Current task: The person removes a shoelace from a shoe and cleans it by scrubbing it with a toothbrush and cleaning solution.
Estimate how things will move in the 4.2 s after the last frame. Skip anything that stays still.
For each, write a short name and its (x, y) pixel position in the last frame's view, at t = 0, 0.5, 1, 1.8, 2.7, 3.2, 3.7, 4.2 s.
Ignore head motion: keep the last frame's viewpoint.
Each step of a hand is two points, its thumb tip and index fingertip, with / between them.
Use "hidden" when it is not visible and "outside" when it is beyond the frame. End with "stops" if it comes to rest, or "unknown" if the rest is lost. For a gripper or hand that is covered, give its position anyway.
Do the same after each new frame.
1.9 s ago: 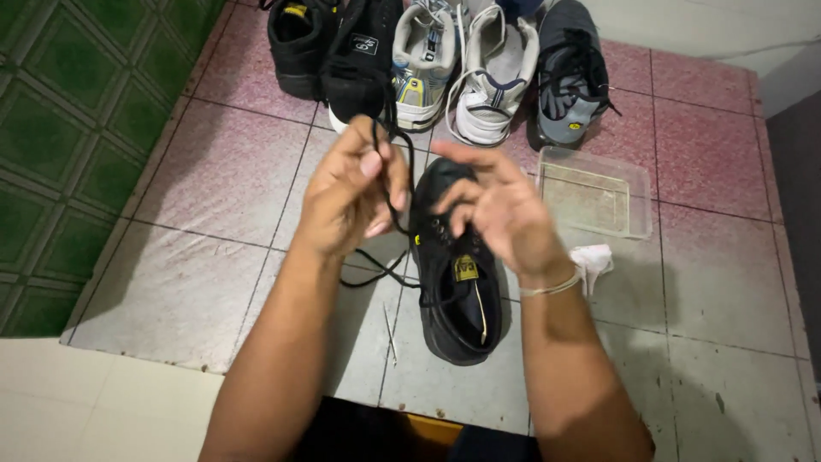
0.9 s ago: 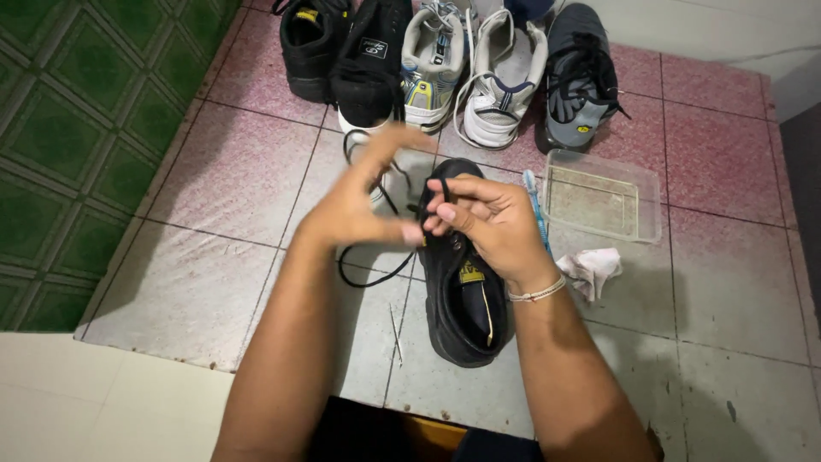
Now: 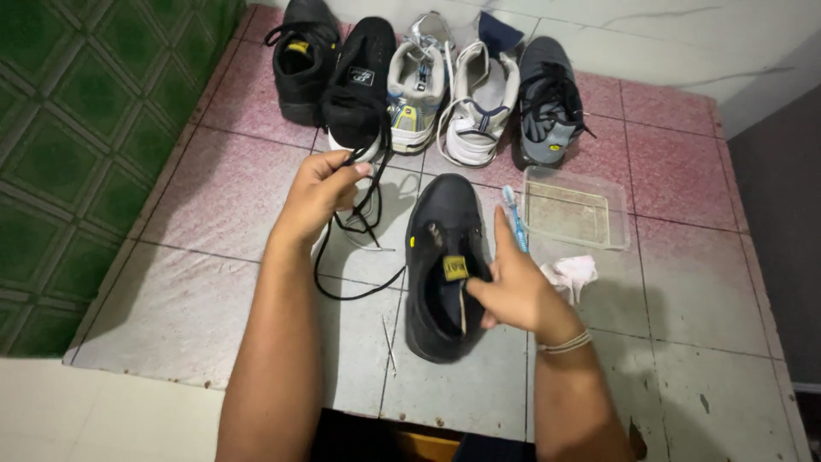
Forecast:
black leather shoe with yellow tongue label: (446, 266) (426, 208) (429, 169) (424, 179) (430, 172) (432, 179) stops
black shoelace: (344, 225) (316, 225) (330, 236) (350, 231) (311, 211) (311, 243) (363, 235) (373, 217)
left hand: (370, 167)/(355, 182) (313, 147)/(296, 167) (364, 206)/(346, 201) (362, 217)/(339, 204) (305, 163)/(296, 171) (343, 176)/(338, 168) (381, 168)/(391, 183) (266, 145)/(276, 160)
right hand: (475, 290)/(501, 216) (431, 212)/(446, 213) (408, 153)/(419, 166) (418, 201)/(449, 190) (428, 197)/(452, 194) (431, 200)/(444, 198) (417, 240)/(437, 168) (418, 239)/(404, 253)

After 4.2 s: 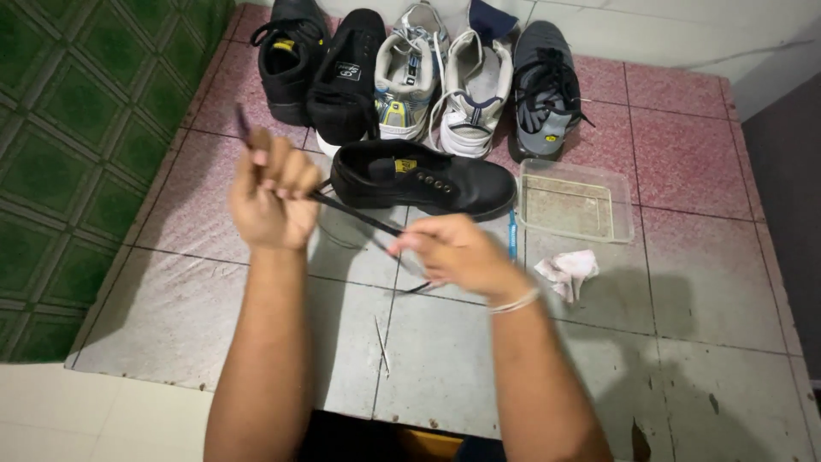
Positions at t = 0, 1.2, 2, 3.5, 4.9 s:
black shoelace: (359, 218) (412, 279) (401, 250) (488, 216) (442, 284)
left hand: (246, 149)/(256, 163) (343, 154)/(337, 184) (397, 199)/(400, 218) (286, 224)/(292, 245) (376, 238)/(367, 258)
right hand: (407, 239)/(394, 254) (478, 192)/(469, 200) (396, 234)/(398, 236) (548, 211)/(531, 228) (508, 325)/(495, 344)

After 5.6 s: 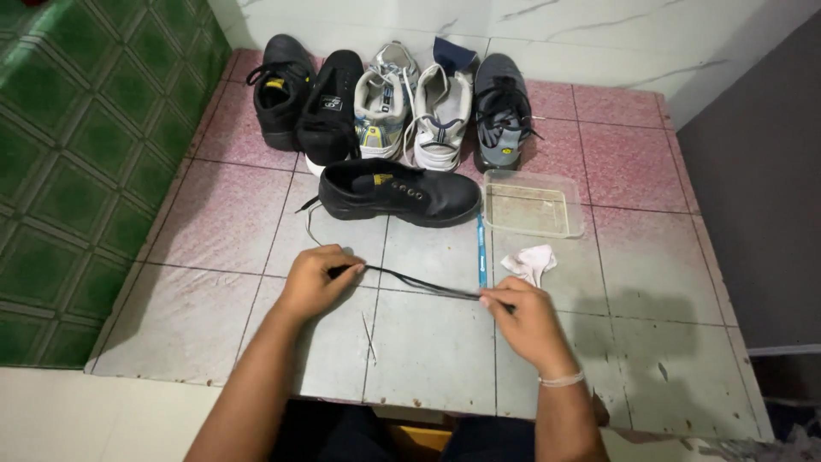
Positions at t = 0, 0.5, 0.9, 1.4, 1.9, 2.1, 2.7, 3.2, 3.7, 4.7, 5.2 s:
black shoelace: (430, 286) (437, 290) (445, 292) (448, 296) (450, 297) (447, 296) (431, 270) (430, 257) (430, 256) (420, 239) (416, 237)
blue toothbrush: (482, 249) (486, 252) (491, 250) (546, 223) (522, 225) (542, 225) (454, 236) (464, 230) (482, 232) (410, 294) (393, 304)
left hand: (365, 267)/(366, 265) (368, 261)/(369, 260) (366, 262)/(369, 260) (368, 264)/(369, 261) (369, 265)/(371, 264) (371, 265)/(370, 265) (375, 271)/(374, 270) (354, 302)/(360, 296) (342, 327)/(334, 302) (373, 318)/(351, 276) (359, 300)/(360, 297)
right hand: (487, 299)/(477, 293) (473, 258)/(486, 246) (499, 264)/(500, 259) (557, 238)/(555, 229) (534, 239)/(532, 230) (553, 241)/(552, 230) (470, 263)/(458, 262) (477, 256)/(462, 255) (491, 261)/(479, 257) (448, 327)/(426, 308) (433, 331)/(410, 317)

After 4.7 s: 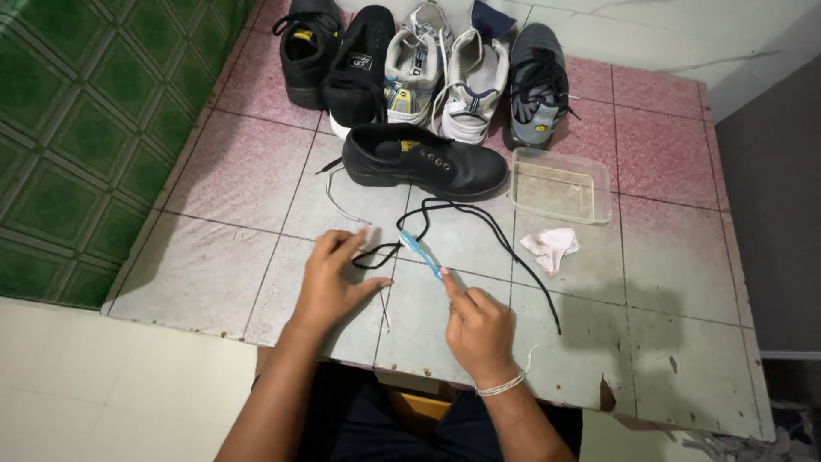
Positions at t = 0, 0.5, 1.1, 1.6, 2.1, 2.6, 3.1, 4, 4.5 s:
black shoelace: (443, 205) (437, 203) (441, 203) (445, 205) (449, 206) (447, 203) (454, 220) (460, 214) (453, 209)
blue toothbrush: (428, 261) (411, 269) (406, 273) (455, 244) (457, 241) (432, 255) (471, 238) (441, 263) (473, 238)
left hand: (387, 281)/(368, 237) (373, 262)/(374, 260) (373, 262)/(374, 267) (373, 265)/(374, 267) (401, 264)/(393, 245) (388, 261)/(388, 262) (385, 262)/(388, 262) (384, 266)/(380, 263) (387, 270)/(380, 266)
right hand: (462, 297)/(442, 276) (448, 300)/(425, 284) (444, 303)/(421, 285) (481, 283)/(467, 261) (481, 280)/(469, 258) (462, 288)/(443, 269) (496, 276)/(483, 255) (477, 295)/(459, 280) (496, 272)/(486, 257)

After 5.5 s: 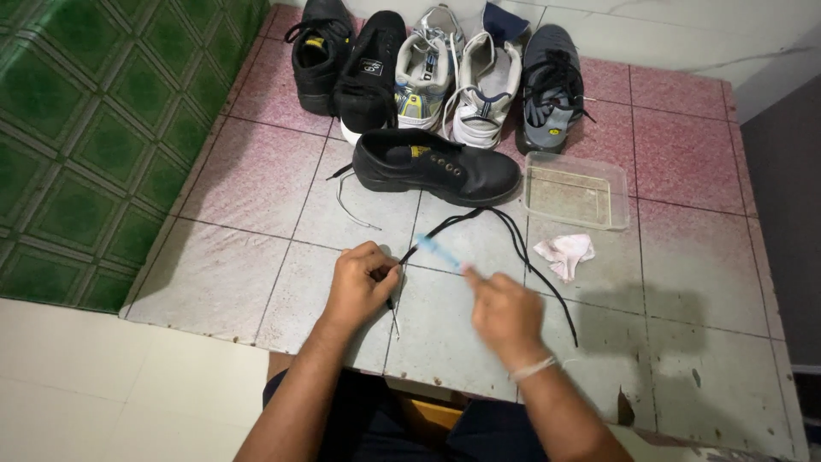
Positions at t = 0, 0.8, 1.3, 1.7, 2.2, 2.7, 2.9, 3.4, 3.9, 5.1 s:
blue toothbrush: (446, 258) (432, 266) (469, 241) (477, 238) (463, 245) (434, 271) (480, 237) (452, 260) (444, 266) (466, 247)
right hand: (481, 286)/(462, 272) (474, 287)/(453, 278) (497, 273)/(483, 257) (502, 270)/(489, 254) (494, 272)/(476, 263) (472, 286)/(455, 284) (503, 262)/(493, 259) (480, 277)/(468, 281) (479, 287)/(464, 285) (491, 272)/(477, 264)

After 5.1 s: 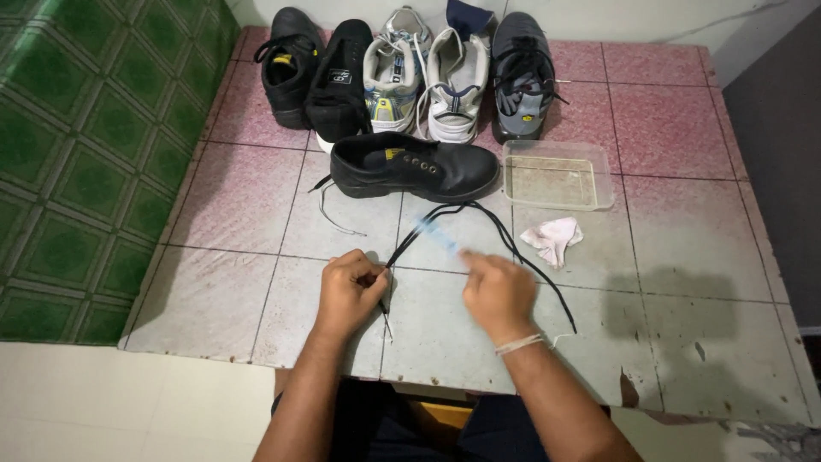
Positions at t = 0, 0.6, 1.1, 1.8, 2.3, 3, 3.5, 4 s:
blue toothbrush: (448, 243) (412, 268) (440, 245) (455, 232) (429, 254) (469, 229) (429, 258) (438, 250)
left hand: (385, 273)/(384, 275) (386, 273)/(384, 276) (384, 273)/(383, 274) (394, 287)/(377, 279) (402, 266)/(400, 266) (394, 267)/(393, 266) (391, 267)/(390, 268) (387, 269)/(384, 272)
right hand: (476, 265)/(461, 259) (457, 284)/(442, 283) (468, 268)/(452, 262) (484, 258)/(469, 249) (471, 272)/(449, 269) (498, 259)/(483, 250) (468, 278)/(450, 278) (471, 270)/(455, 270)

